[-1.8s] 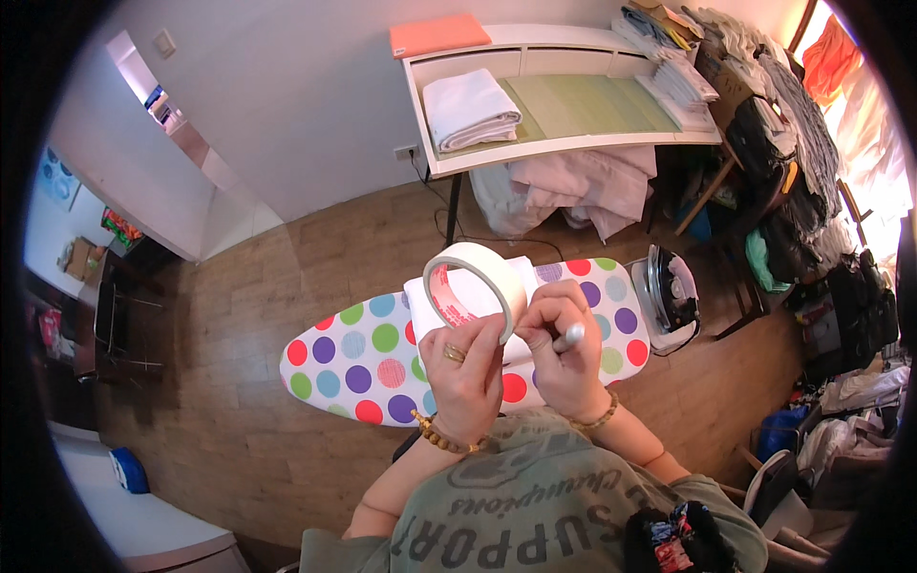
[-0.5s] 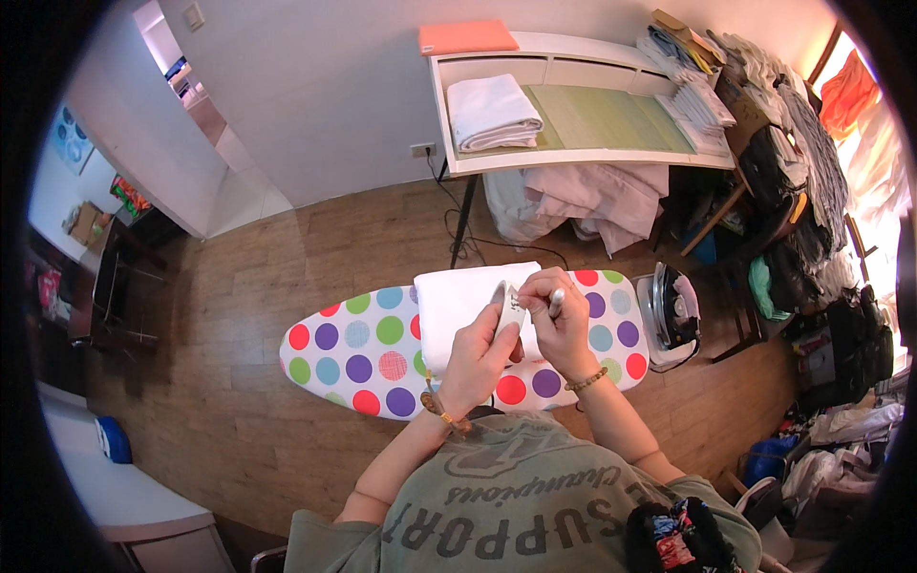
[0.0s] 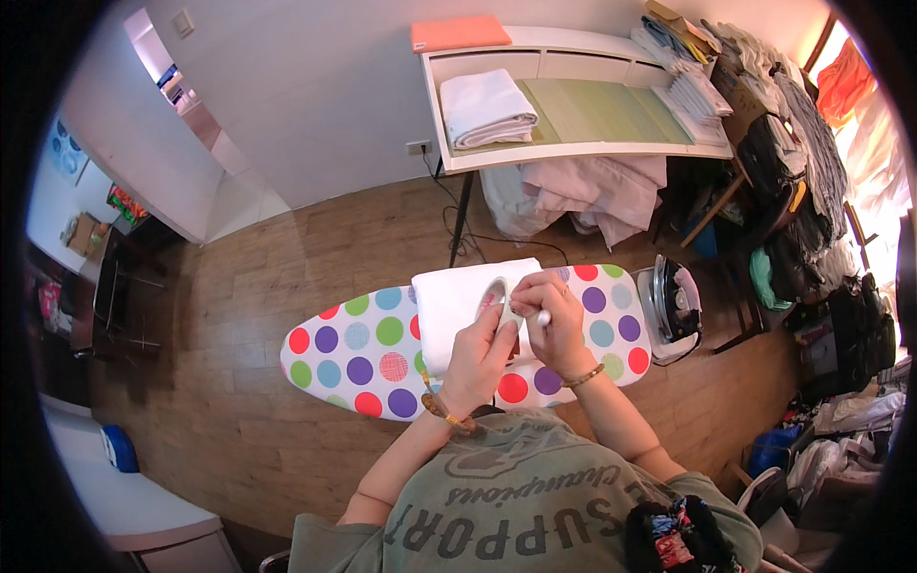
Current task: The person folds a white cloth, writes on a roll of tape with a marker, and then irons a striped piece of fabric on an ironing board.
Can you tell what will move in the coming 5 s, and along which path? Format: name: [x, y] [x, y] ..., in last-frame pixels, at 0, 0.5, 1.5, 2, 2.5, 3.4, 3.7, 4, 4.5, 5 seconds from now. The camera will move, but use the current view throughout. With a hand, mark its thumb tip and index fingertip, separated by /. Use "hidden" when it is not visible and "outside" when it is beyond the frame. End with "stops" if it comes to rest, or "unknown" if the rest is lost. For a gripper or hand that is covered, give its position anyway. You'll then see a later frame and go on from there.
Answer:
roll of masking tape: [497, 307] [506, 307] [429, 306] [502, 319] [499, 361] [488, 343] [488, 342] [489, 343] [491, 343] [393, 349]
marker pen: [545, 318] [560, 360] [614, 318] [562, 330] [581, 357] [543, 339] [545, 331] [549, 333] [551, 334] [569, 323]
folded white cloth: [467, 307] [467, 307] [467, 307] [467, 307] [467, 307] [467, 307] [467, 307] [467, 307] [467, 307] [483, 318]
small tape label with writing: [512, 302] [527, 314] [582, 313] [541, 345] [539, 341] [527, 353] [525, 348] [524, 345] [528, 345] [538, 355]
left hand: [513, 326]/[518, 320] [521, 325]/[524, 321] [450, 301]/[455, 295] [536, 346]/[538, 327] [536, 348]/[520, 337] [514, 365]/[511, 328] [511, 364]/[509, 326] [511, 365]/[509, 327] [506, 363]/[511, 328] [424, 343]/[406, 339]
right hand: [516, 306]/[521, 297] [538, 318]/[540, 314] [604, 306]/[594, 314] [549, 336]/[556, 347] [556, 349]/[551, 347] [530, 352]/[541, 347] [525, 349]/[541, 341] [526, 343]/[541, 345] [529, 344]/[543, 348] [555, 326]/[553, 337]

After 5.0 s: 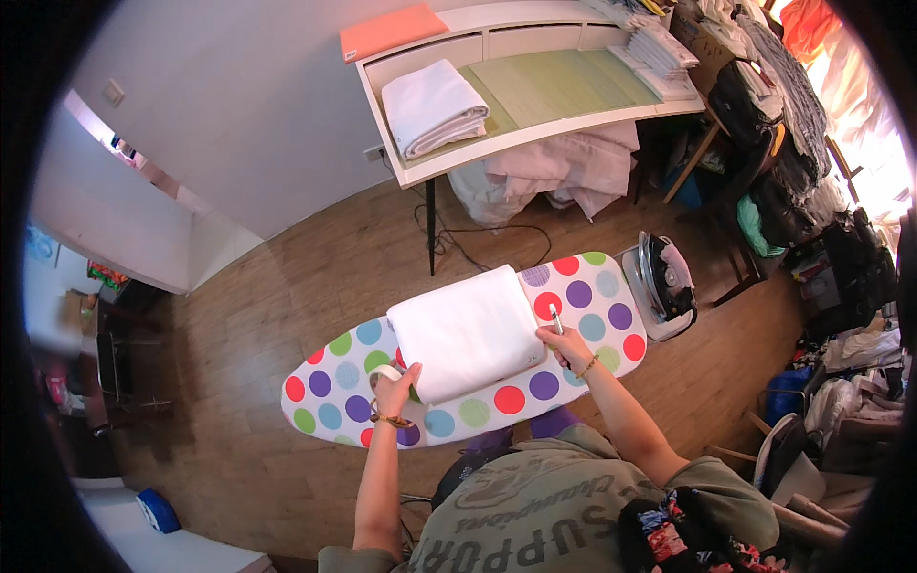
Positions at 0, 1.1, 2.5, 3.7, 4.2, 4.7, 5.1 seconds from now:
roll of masking tape: [385, 378] [472, 60] [495, 138] [561, 339] [551, 386] [750, 340] [744, 278]
marker pen: [556, 322] [606, 119] [552, 84] [620, 306] [647, 368] [765, 319] [777, 262]
folded white cloth: [467, 332] [543, 83] [509, 85] stops
small tape label with writing: [530, 358] [577, 139] [487, 113] hidden hidden hidden hidden
left hand: [414, 367]/[397, 363] [495, 69]/[491, 76] [497, 118]/[497, 122] [583, 357]/[569, 361] [564, 397]/[550, 382] [743, 362]/[744, 348] [744, 295]/[737, 284]
right hand: [542, 329]/[542, 338] [590, 118]/[586, 123] [536, 92]/[541, 97] [607, 320]/[606, 322] [645, 379]/[647, 374] [762, 329]/[759, 325] [777, 280]/[774, 271]

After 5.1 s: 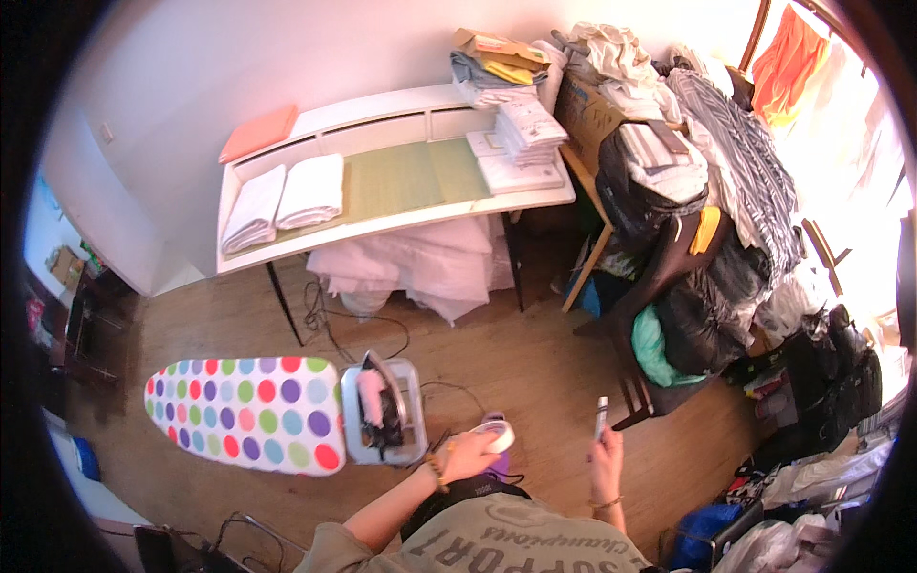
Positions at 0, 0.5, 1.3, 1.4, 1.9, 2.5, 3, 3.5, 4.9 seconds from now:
roll of masking tape: [493, 435] [505, 258] [473, 182] [477, 178] [487, 171] stops
marker pen: [600, 418] [551, 254] [514, 171] [515, 172] [515, 172] hidden hidden hidden hidden
grey striped sheet: [738, 158] [738, 158] [738, 158] [738, 158] [738, 158] [738, 158] [738, 158] [738, 158] [739, 237]
left hand: [500, 456]/[499, 439] [508, 276]/[507, 274] [481, 200]/[481, 187] [485, 200]/[484, 183] [528, 255]/[535, 249] [499, 361]/[497, 366] [587, 420]/[580, 414] [608, 418]/[605, 414] [765, 288]/[759, 282]
right hand: [593, 443]/[595, 429] [558, 274]/[554, 266] [504, 185]/[505, 178] [517, 198]/[516, 190] [591, 419]/[595, 424] [624, 466]/[624, 465] [668, 494]/[667, 494] [756, 332]/[754, 327] [802, 275]/[797, 270]

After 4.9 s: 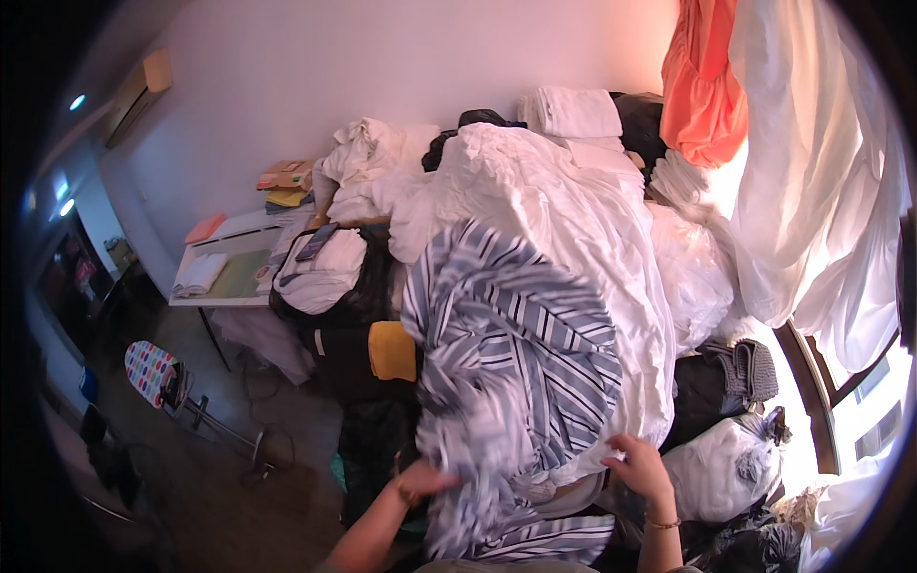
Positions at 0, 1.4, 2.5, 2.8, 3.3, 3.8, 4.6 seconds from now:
grey striped sheet: [504, 365] outside outside hidden [59, 370] [110, 302] [160, 305]
left hand: [452, 464]/[460, 451] [260, 542]/[268, 528] [145, 542]/[150, 542] unknown
right hand: [593, 468]/[598, 453] outside/[347, 555] [222, 513]/[226, 503] [135, 463]/[132, 452] [84, 324]/[83, 318] [103, 293]/[105, 286] [99, 280]/[102, 272]

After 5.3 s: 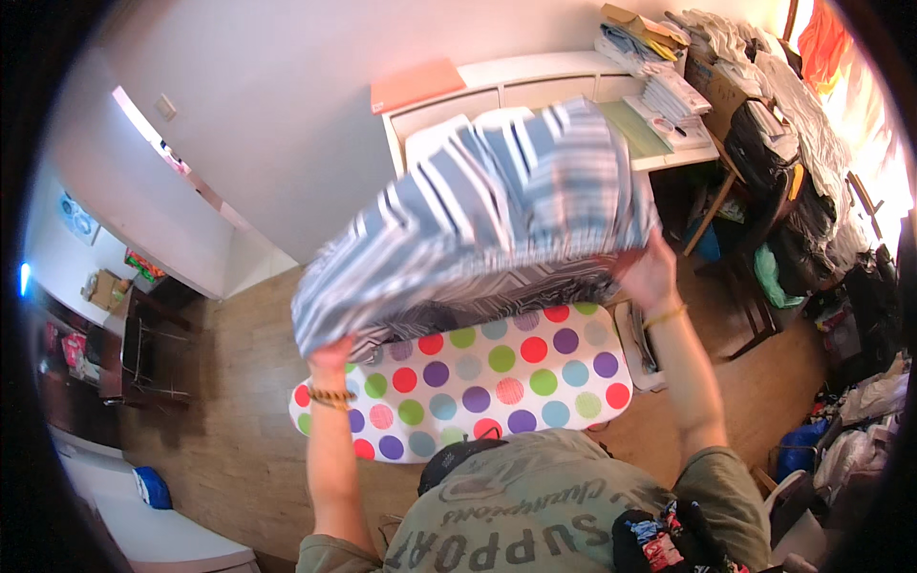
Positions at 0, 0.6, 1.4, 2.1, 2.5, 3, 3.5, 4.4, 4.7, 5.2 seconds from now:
grey striped sheet: [480, 229] [471, 355] [483, 271] [498, 335] [498, 367] [496, 374] [496, 386] [470, 381] [468, 378] [478, 381]
left hand: [303, 313]/[321, 291] [466, 389]/[479, 389] [325, 318]/[338, 314] [412, 350]/[427, 345] [350, 377]/[367, 375] [355, 405]/[372, 404] [329, 420]/[341, 418] [363, 425]/[361, 415] [366, 414]/[363, 411] [358, 416]/[358, 411]
right hand: [649, 233]/[622, 213] [582, 371]/[565, 366] [654, 274]/[642, 265] [660, 317]/[646, 307] [640, 397]/[631, 390] [625, 407]/[614, 407] [605, 407]/[593, 414] [477, 362]/[473, 358] [541, 340]/[539, 331] [626, 306]/[642, 284]

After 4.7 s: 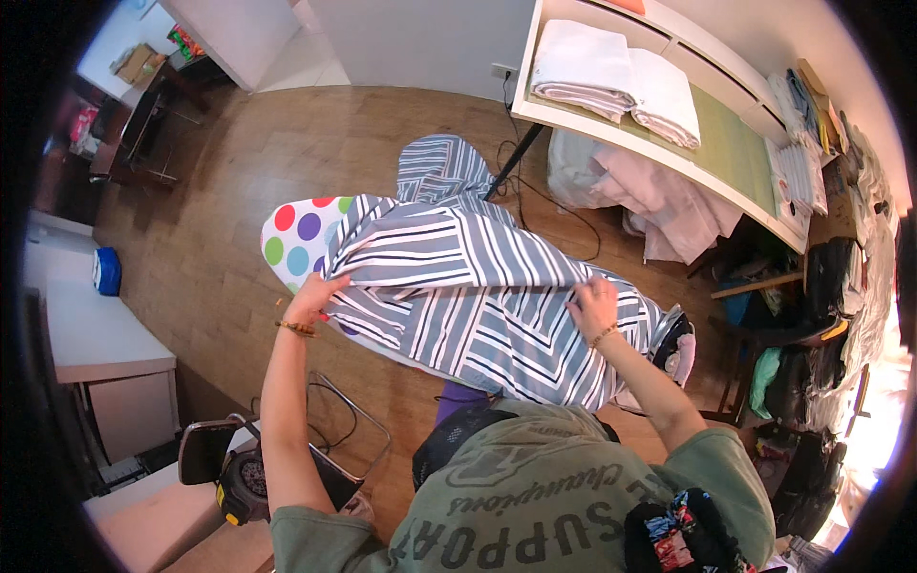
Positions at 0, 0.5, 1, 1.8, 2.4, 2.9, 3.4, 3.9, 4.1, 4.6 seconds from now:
grey striped sheet: [480, 298] [484, 302] [488, 294] [472, 289] [474, 281] [474, 273] [463, 283] [475, 279] [475, 275] [465, 277]
black and pink iron: [673, 347] [665, 343] [652, 363] [533, 359] [565, 366] [559, 365] [549, 379] [379, 329] [402, 342] [474, 341]
left hand: [349, 283]/[346, 276] [339, 283]/[341, 274] [354, 294]/[342, 284] [359, 277]/[345, 282] [357, 283]/[340, 288] [360, 280]/[347, 281] [363, 302]/[352, 308] [349, 273]/[348, 273] [344, 269]/[345, 268] [341, 269]/[348, 270]
right hand: [572, 301]/[576, 292] [663, 321]/[688, 313] [650, 360]/[656, 340] [526, 347]/[533, 315] [569, 368]/[570, 341] [568, 369]/[570, 341] [564, 394]/[557, 364] [389, 335]/[401, 313] [410, 346]/[418, 320] [482, 351]/[494, 325]

